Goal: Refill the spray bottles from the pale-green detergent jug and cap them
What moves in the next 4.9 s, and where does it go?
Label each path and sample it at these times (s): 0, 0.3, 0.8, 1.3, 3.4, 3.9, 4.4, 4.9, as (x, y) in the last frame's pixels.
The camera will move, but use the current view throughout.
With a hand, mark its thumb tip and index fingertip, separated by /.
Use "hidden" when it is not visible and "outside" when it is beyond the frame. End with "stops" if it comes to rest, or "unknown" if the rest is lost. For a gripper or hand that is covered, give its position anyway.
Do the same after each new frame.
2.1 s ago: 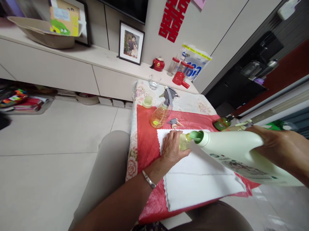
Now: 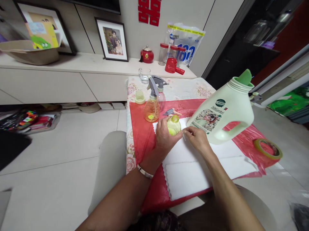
round yellow spray bottle: (174, 126) (173, 125) (176, 127) (182, 131) (182, 130) (179, 130) stops
grey spray head with peach trigger: (170, 113) (170, 113) (174, 100) (210, 70) (210, 127) (199, 126) (197, 134) (194, 137)
left hand: (180, 131)/(171, 118) (180, 129)/(171, 117) (183, 134)/(174, 120) (188, 141)/(181, 123) (182, 128)/(187, 121) (183, 131)/(186, 122) stops
right hand: (182, 130)/(184, 130) (177, 129)/(180, 127) (189, 123)/(189, 126) (196, 116)/(200, 114) (187, 127)/(185, 125) (188, 130)/(191, 113) (189, 128)/(189, 116) (185, 142)/(188, 123)

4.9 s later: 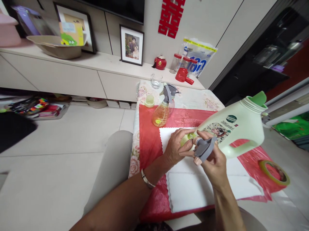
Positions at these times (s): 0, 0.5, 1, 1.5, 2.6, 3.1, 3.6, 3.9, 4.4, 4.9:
grey spray head with peach trigger: (204, 149) (202, 129) (200, 129) (200, 125) (197, 132) (195, 130) (194, 127) stops
right hand: (194, 153)/(199, 133) (197, 132)/(197, 129) (194, 132)/(194, 131) (197, 129)/(196, 127) (190, 136)/(194, 132) (192, 138)/(194, 137) (190, 136)/(197, 135) stops

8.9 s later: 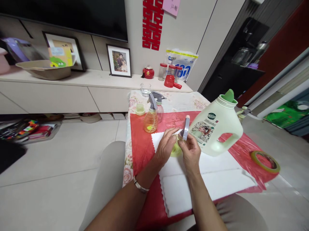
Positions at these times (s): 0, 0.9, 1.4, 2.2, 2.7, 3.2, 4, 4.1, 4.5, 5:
round yellow spray bottle: (176, 148) (187, 149) (196, 159) (200, 161) (271, 156) (246, 138) stops
grey spray head with peach trigger: (185, 128) (206, 134) (220, 143) (228, 148) (308, 140) (265, 129) (259, 126) stops
left hand: (174, 136)/(179, 129) (186, 160)/(187, 138) (195, 174)/(193, 145) (200, 178)/(197, 147) (190, 164)/(196, 156) (188, 163)/(194, 158) (183, 157)/(188, 152) (183, 158)/(185, 149) (187, 162)/(180, 145) (173, 145)/(168, 130)
right hand: (180, 141)/(184, 134) (203, 141)/(205, 138) (218, 147)/(219, 153) (215, 154)/(219, 152) (289, 145)/(292, 140) (255, 127)/(256, 127) (257, 127)/(264, 119) unknown

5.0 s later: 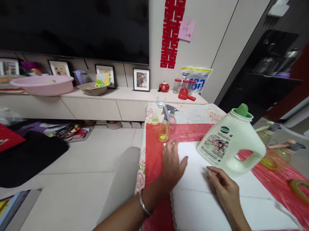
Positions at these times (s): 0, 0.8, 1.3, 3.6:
ribbed yellow spray bottle: (164, 131) (171, 133) (197, 161) (200, 169)
grey spray head with pale-green trigger: (166, 113) (171, 113) (209, 145) (209, 142)
left hand: (184, 156)/(179, 141) (179, 140)/(168, 128) (202, 174)/(191, 150) (205, 181)/(203, 159)
right hand: (208, 173)/(207, 169) (211, 174)/(209, 169) (212, 176)/(213, 167) (209, 149)/(210, 139)

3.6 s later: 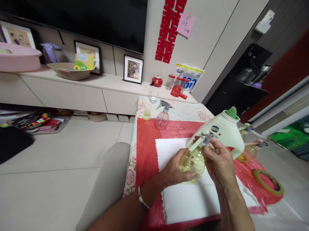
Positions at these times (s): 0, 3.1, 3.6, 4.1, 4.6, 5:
pale-green detergent jug: (222, 132) (217, 139) (229, 150) (248, 168) (247, 170) (245, 168)
ribbed yellow spray bottle: (192, 164) (180, 149) stops
grey spray head with pale-green trigger: (205, 140) (170, 137) stops
left hand: (197, 175)/(194, 155) (180, 160)/(176, 142) stops
right hand: (203, 146)/(203, 137) (229, 142)/(228, 146) unknown

